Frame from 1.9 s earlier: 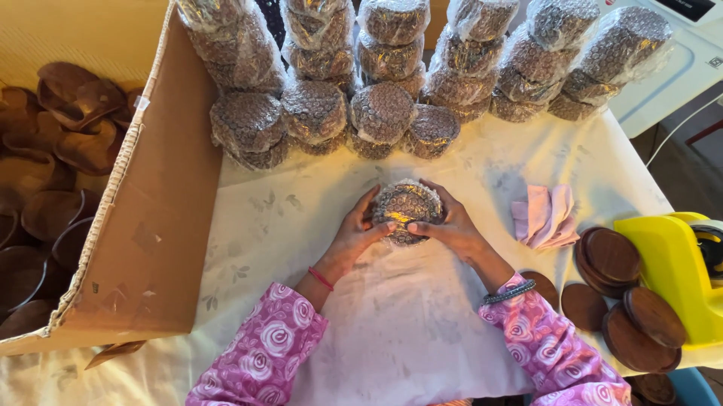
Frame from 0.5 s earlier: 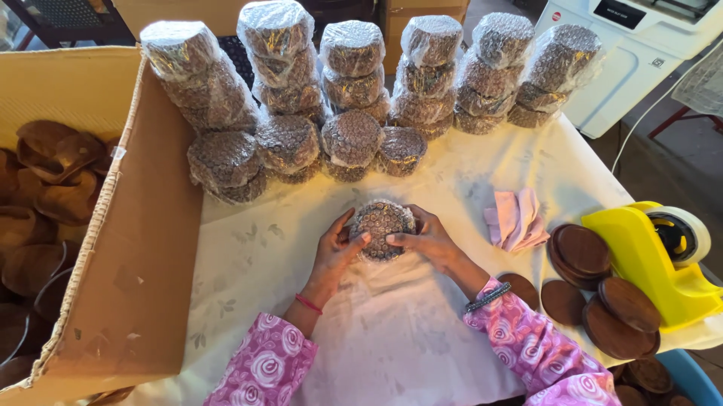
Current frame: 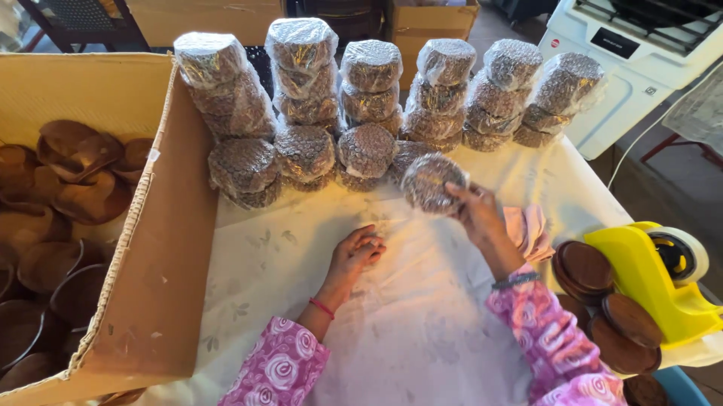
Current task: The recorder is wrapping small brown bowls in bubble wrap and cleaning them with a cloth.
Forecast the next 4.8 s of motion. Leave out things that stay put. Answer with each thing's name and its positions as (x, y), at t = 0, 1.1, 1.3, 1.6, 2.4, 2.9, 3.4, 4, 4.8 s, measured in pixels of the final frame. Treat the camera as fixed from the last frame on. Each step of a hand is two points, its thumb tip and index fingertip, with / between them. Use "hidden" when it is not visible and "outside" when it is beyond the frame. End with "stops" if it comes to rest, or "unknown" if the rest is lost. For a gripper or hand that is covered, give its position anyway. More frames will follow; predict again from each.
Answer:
bubble-wrapped brown bowl: (434, 184) (418, 140) stops
left hand: (373, 241)/(375, 229) (384, 248)/(387, 238) stops
right hand: (452, 186)/(449, 181) (414, 135)/(432, 112) (369, 178)/(384, 118) (355, 173)/(372, 122) (351, 186)/(372, 133) (357, 178)/(354, 124) (350, 180)/(357, 123) (420, 176)/(430, 122) (441, 192)/(455, 164)

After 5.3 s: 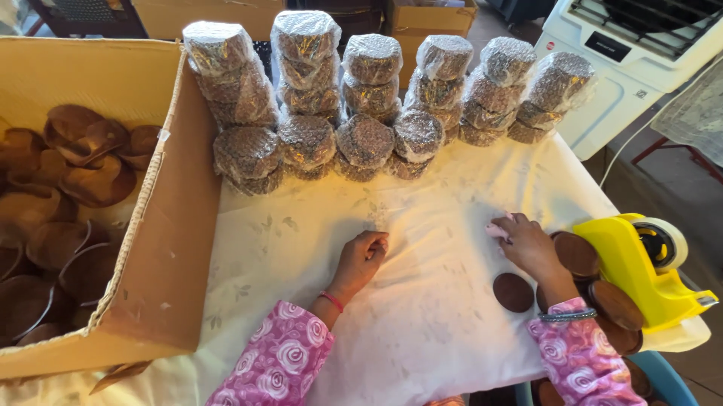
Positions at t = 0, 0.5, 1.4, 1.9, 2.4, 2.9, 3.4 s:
bubble-wrapped brown bowl: (365, 141) (365, 141) (373, 142) (373, 131) (375, 138) (387, 144) (387, 144)
pink cloth: (502, 229) (417, 209) (407, 217) (406, 215) (405, 216) (408, 224) (396, 260)
left hand: (384, 247)/(385, 236) (393, 262)/(393, 250) (378, 169)/(385, 119) (391, 150)/(369, 103) (403, 138)/(374, 102) (360, 209)/(355, 188) (350, 326)/(363, 254)
right hand: (499, 243)/(496, 221) (416, 222)/(413, 200) (396, 234)/(398, 212) (396, 234)/(398, 211) (394, 233)/(396, 211) (392, 248)/(395, 210) (390, 272)/(377, 255)

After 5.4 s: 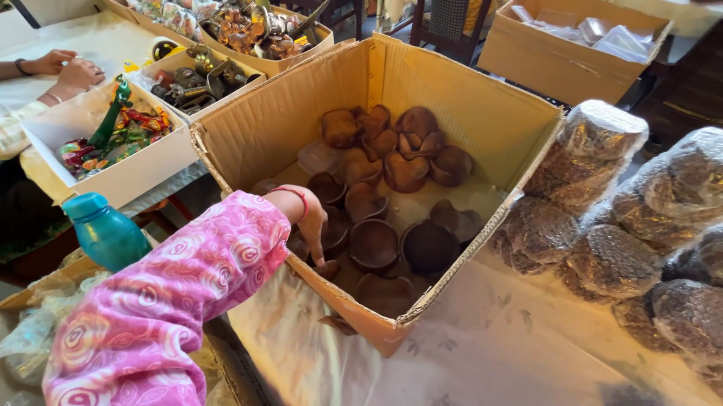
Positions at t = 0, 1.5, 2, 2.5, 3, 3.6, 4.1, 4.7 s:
brown wooden bowl with cut-out side: (421, 143) hidden (410, 149) (429, 118) outside outside outside outside
left hand: (319, 264)/(309, 247) (429, 168)/(425, 124) (418, 170)/(414, 157) (395, 152)/(407, 137) outside (586, 402)/(629, 392) (590, 400)/(597, 351) (628, 403)/(646, 401)

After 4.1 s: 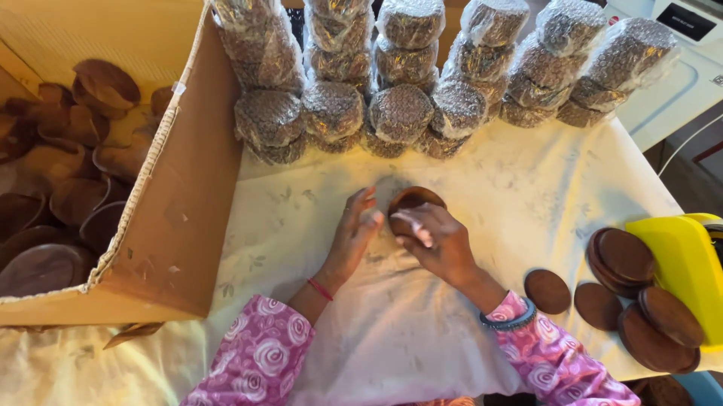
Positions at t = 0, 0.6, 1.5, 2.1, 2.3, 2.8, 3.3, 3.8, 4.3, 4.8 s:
pink cloth: (415, 226) (419, 240) (442, 218) (418, 245) (432, 233) (436, 230) (432, 223) (473, 199) (445, 212) (447, 214)
brown wooden bowl with cut-out side: (416, 212) (412, 219) (429, 221) (415, 219) (422, 215) (423, 221) (423, 227) (417, 226) (420, 236) (423, 238)
left hand: (382, 221)/(372, 187) (399, 204)/(416, 196) (422, 229)/(416, 187) (400, 209)/(418, 203) (411, 218)/(408, 186) (407, 214)/(426, 195) (408, 214)/(433, 200) (401, 208)/(421, 211) (415, 223)/(421, 196) (421, 229)/(425, 199)
right hand: (402, 238)/(405, 213) (413, 243)/(411, 216) (438, 240)/(431, 208) (420, 245)/(414, 229) (430, 233)/(428, 207) (430, 231)/(426, 214) (432, 244)/(421, 214) (468, 218)/(469, 190) (441, 220)/(444, 197) (443, 222)/(447, 196)

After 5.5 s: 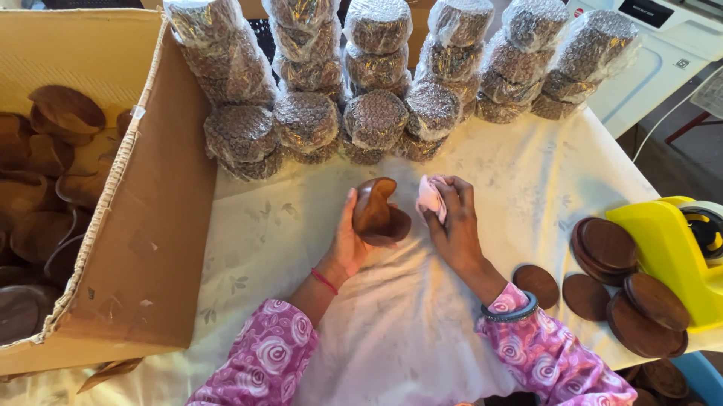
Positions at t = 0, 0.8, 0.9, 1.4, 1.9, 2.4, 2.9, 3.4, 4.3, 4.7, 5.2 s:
pink cloth: (432, 197) (398, 237) (412, 239) (412, 217) (425, 204) (420, 208) (415, 214) (419, 213) (431, 200) (428, 198) (425, 195)
brown wooden bowl with cut-out side: (381, 213) (395, 222) (397, 218) (390, 215) (381, 209) (397, 221) (395, 228) (403, 225) (401, 221) (389, 210) (391, 212)
left hand: (349, 191)/(391, 197) (385, 213)/(391, 192) (393, 220)/(382, 179) (407, 245)/(382, 177) (367, 203)/(382, 188) (394, 229)/(386, 180) (391, 225)/(391, 187) (422, 249)/(409, 198) (410, 239)/(397, 210) (393, 215)/(380, 208) (403, 223)/(377, 209)
right hand: (425, 209)/(432, 180) (407, 238)/(393, 218) (406, 237)/(396, 211) (411, 238)/(405, 210) (426, 207)/(430, 183) (400, 254)/(387, 234) (418, 231)/(409, 206) (420, 230)/(411, 206) (423, 207)/(430, 182) (426, 220)/(428, 185) (396, 239)/(400, 212)

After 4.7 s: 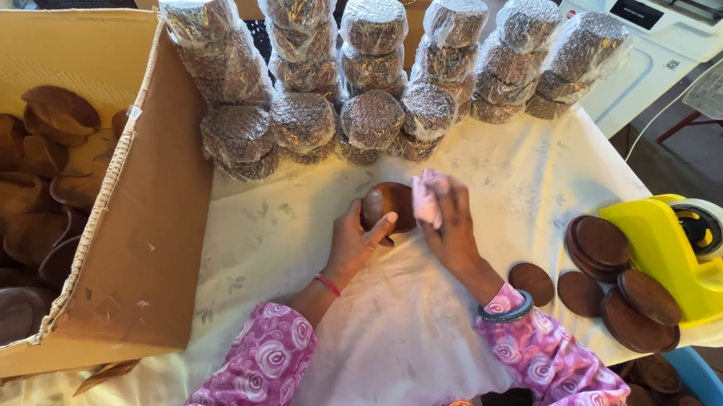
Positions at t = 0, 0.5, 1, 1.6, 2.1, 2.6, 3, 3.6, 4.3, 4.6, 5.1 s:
pink cloth: (428, 197) (425, 195) (433, 196) (431, 200) (420, 207) (409, 212) (414, 208) (419, 206) (425, 207) (410, 215) (413, 212)
brown wooden bowl with cut-out side: (389, 210) (391, 212) (405, 218) (401, 215) (403, 229) (392, 230) (398, 228) (404, 228) (404, 227) (397, 230) (399, 236)
left hand: (393, 215)/(380, 208) (403, 223)/(377, 209) (414, 242)/(396, 207) (410, 241)/(395, 199) (393, 247)/(398, 204) (392, 238)/(393, 217) (388, 237)/(394, 207) (418, 264)/(406, 196) (413, 263)/(404, 190) (412, 259)/(409, 192) (408, 269)/(409, 195)
right hand: (426, 219)/(427, 184) (397, 239)/(400, 211) (437, 216)/(429, 180) (425, 216)/(423, 194) (428, 221)/(418, 195) (415, 243)/(396, 218) (427, 230)/(404, 203) (422, 219)/(414, 194) (427, 222)/(420, 194) (421, 237)/(405, 208) (428, 241)/(399, 209)

